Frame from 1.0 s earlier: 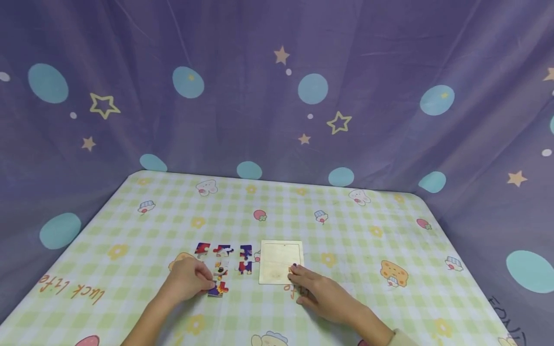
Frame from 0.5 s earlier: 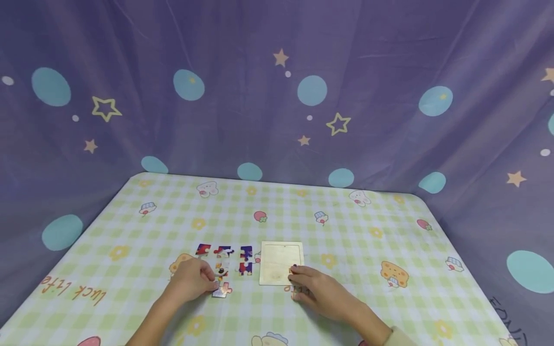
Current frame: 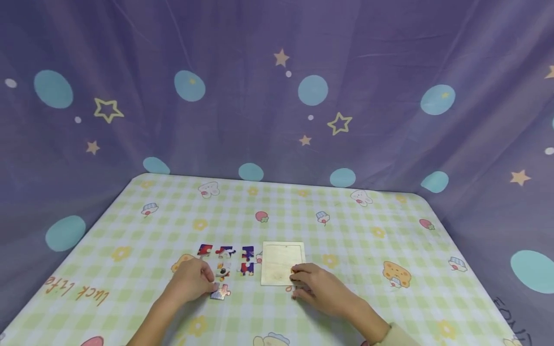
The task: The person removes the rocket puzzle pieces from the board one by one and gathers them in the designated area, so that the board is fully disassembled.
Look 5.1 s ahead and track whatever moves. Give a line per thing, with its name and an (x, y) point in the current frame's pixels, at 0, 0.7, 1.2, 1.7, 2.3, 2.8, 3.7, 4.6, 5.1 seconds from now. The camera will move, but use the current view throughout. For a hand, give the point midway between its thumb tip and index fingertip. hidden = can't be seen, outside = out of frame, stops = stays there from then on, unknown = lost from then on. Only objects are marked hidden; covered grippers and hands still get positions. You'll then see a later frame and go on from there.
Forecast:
left hand: (208, 285) (208, 285) (208, 283) (224, 272) (266, 270) (284, 272) (290, 272) (289, 267) (294, 273)
right hand: (286, 286) (286, 285) (287, 284) (288, 278) (290, 269) stops

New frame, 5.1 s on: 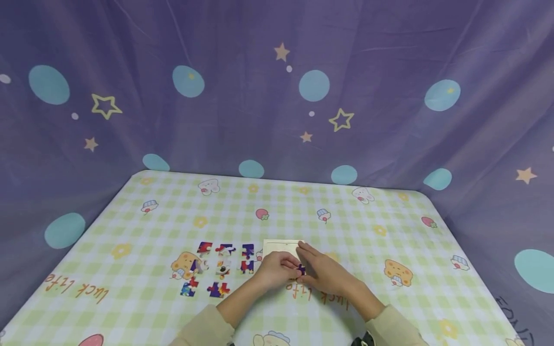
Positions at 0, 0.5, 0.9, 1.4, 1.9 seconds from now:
purple and orange puzzle corner piece: (299, 270) (295, 269) (282, 272) (255, 287) (247, 288)
left hand: (294, 272) (288, 264) (275, 267) (251, 280) (241, 283)

